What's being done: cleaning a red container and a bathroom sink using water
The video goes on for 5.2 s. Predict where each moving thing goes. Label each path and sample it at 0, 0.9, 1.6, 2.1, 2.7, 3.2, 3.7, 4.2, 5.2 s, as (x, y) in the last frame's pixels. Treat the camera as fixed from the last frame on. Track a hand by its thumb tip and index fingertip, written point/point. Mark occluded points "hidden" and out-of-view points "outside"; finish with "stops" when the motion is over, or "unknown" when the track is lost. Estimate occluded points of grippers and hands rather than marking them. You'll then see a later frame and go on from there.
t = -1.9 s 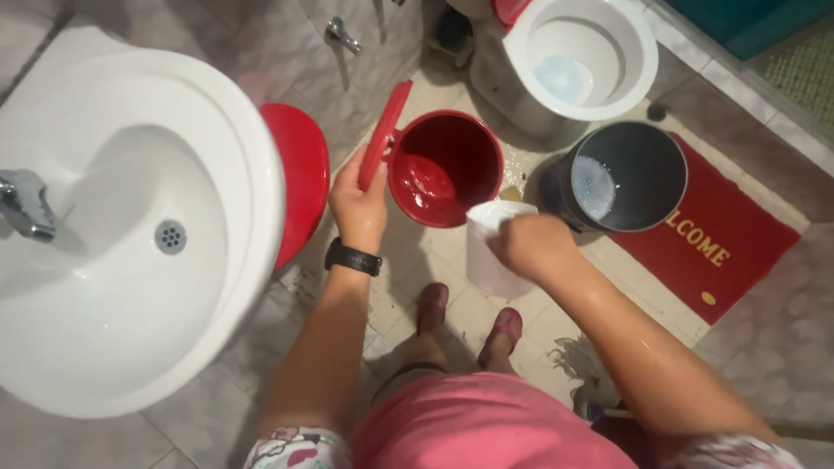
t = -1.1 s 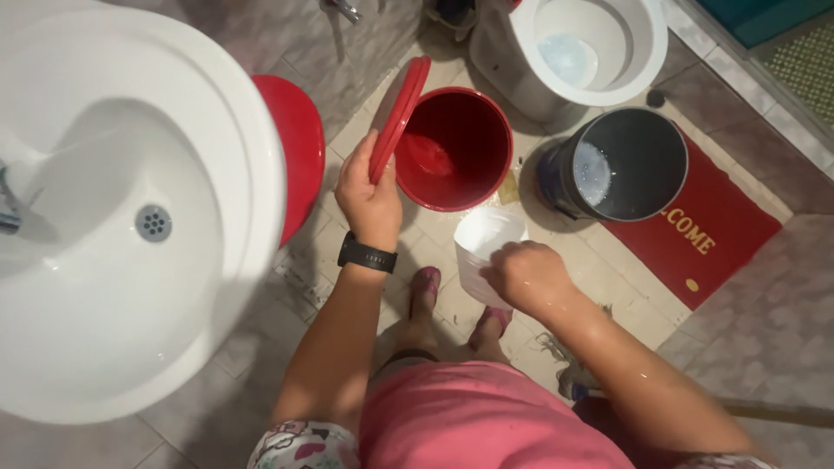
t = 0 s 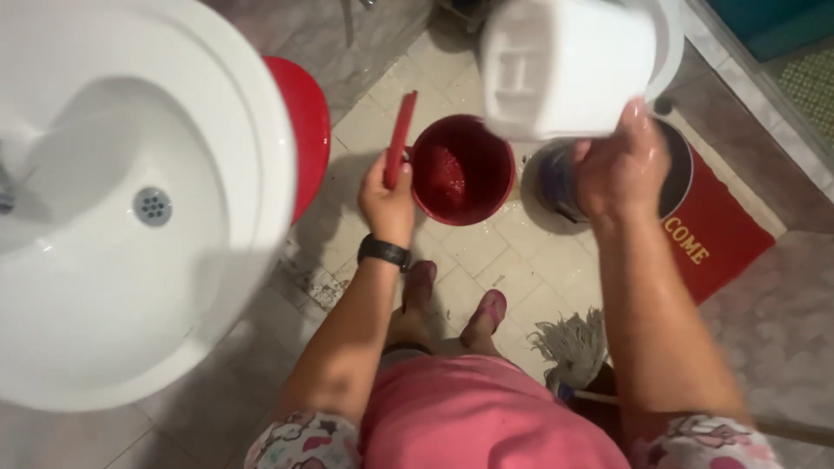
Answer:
red pedal bin with lid: (460, 169) (455, 206) (583, 215) (633, 226) (663, 238) (657, 211) (534, 169) outside outside
white plastic jug: (567, 68) (122, 175) (122, 175) (122, 175) (122, 175) (122, 175) (122, 175) (122, 175) hidden
left hand: (405, 164)/(391, 149) (440, 195)/(425, 170) (483, 155)/(476, 140) (538, 150)/(532, 136) (611, 246)/(651, 219) (641, 236)/(619, 224) (466, 114)/(461, 110) (328, 28)/(358, 18) (547, 78)/(561, 55)
right hand: (626, 98)/(600, 98) (467, 99)/(473, 57) (625, 229)/(645, 211) (676, 254)/(687, 243) (700, 256)/(739, 219) (782, 200)/(823, 171) (627, 209)/(632, 187) (750, 225)/(748, 202) (751, 376)/(745, 367)

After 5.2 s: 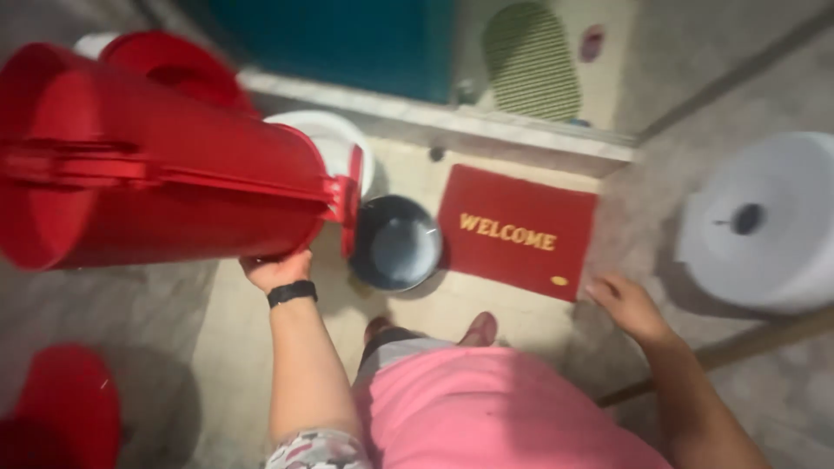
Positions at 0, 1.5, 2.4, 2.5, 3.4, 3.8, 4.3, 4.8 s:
red pedal bin with lid: (163, 169) (736, 127) (691, 119) (687, 129) (678, 139) (665, 136) (661, 129) (650, 147)
left hand: (242, 236)/(248, 209) (567, 155)/(556, 158) (525, 185)/(520, 190) (526, 184)/(519, 190) (526, 178)/(521, 185) (528, 177)/(527, 182) (524, 178)/(524, 183) (524, 179)/(520, 185)
right hand: (592, 286)/(591, 278) (780, 142)/(771, 145) (719, 142)/(720, 155) (716, 142)/(718, 156) (707, 147)/(707, 152) (726, 96)/(720, 105) (692, 114)/(692, 118) (673, 128)/(670, 124)

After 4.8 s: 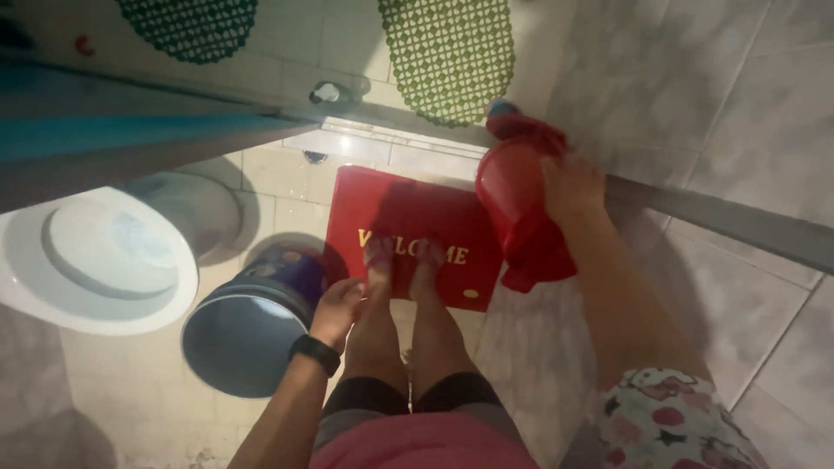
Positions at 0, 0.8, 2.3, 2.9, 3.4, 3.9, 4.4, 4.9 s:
red pedal bin with lid: (524, 202) (534, 173) (538, 180) (584, 161) stops
left hand: (358, 288)/(362, 282) (354, 292)/(358, 285) (336, 276)/(338, 266) (254, 421)/(247, 417) outside/(278, 468) outside outside (297, 468)/(298, 460)
right hand: (550, 181)/(549, 168) (572, 151)/(566, 138) (568, 181)/(585, 149) (574, 248)/(565, 224) (540, 274)/(540, 248) (475, 306)/(466, 285) (344, 402)/(339, 371) (401, 316)/(397, 290)

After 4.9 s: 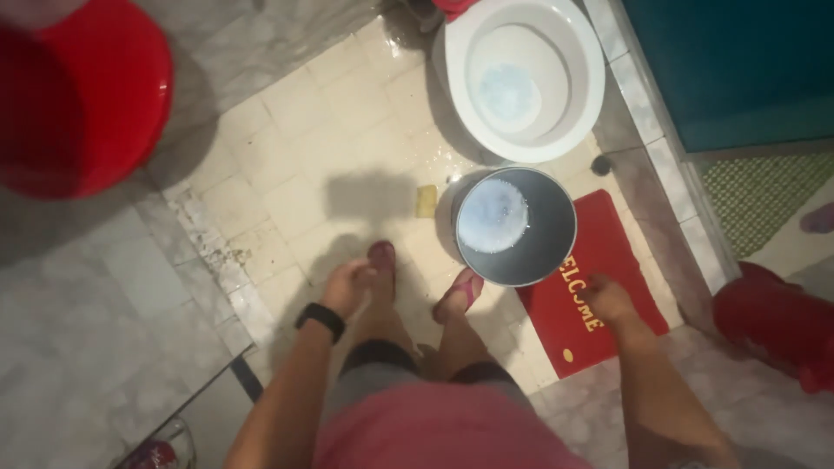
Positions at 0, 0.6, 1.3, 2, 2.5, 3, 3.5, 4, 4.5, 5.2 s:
dark blue bucket: (513, 225) (516, 215) (398, 185) (294, 182) stops
red toilet lid: (453, 7) hidden hidden outside outside outside outside (439, 87) stops
left hand: (371, 271)/(368, 266) (459, 217)/(448, 210) (345, 225)/(342, 223) (316, 310)/(317, 304) (334, 267)/(328, 265) (383, 199)/(375, 194) (366, 185)/(363, 177) (213, 224)/(194, 203) outside outside
right hand: (579, 291)/(589, 275) (565, 228)/(569, 222) (456, 186)/(460, 169) outside outside (577, 102)/(566, 102) (546, 98)/(546, 92) (538, 55)/(541, 43) (364, 3)/outside (71, 134)/(83, 121)

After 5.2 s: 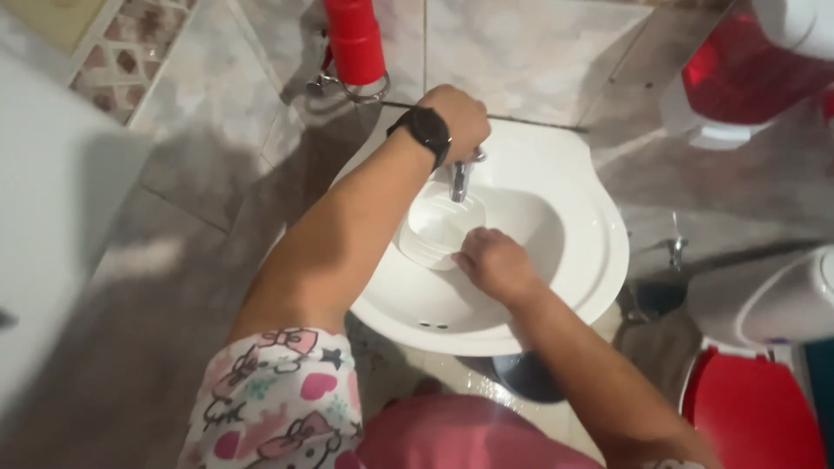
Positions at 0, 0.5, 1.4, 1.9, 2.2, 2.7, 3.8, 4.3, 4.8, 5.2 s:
white plastic jug: (439, 228) (450, 215) (422, 253) (416, 258) (418, 248) (417, 235) (421, 239) (287, 175) (240, 174) (376, 184)
left hand: (467, 158)/(461, 144) (495, 142)/(480, 129) (391, 266)/(379, 256) (392, 259)/(378, 243) (393, 248)/(373, 221) (419, 236)/(413, 208) (413, 221)/(395, 221) (229, 184)/(251, 200) (183, 173)/(219, 181) (381, 174)/(370, 174)
right hand: (456, 258)/(467, 257) (462, 255)/(476, 253) (456, 261)/(461, 241) (452, 255)/(461, 247) (451, 243)/(462, 232) (453, 228)/(461, 220) (503, 231)/(508, 200) (522, 194)/(527, 181) (523, 180)/(524, 173) (502, 186)/(502, 180)

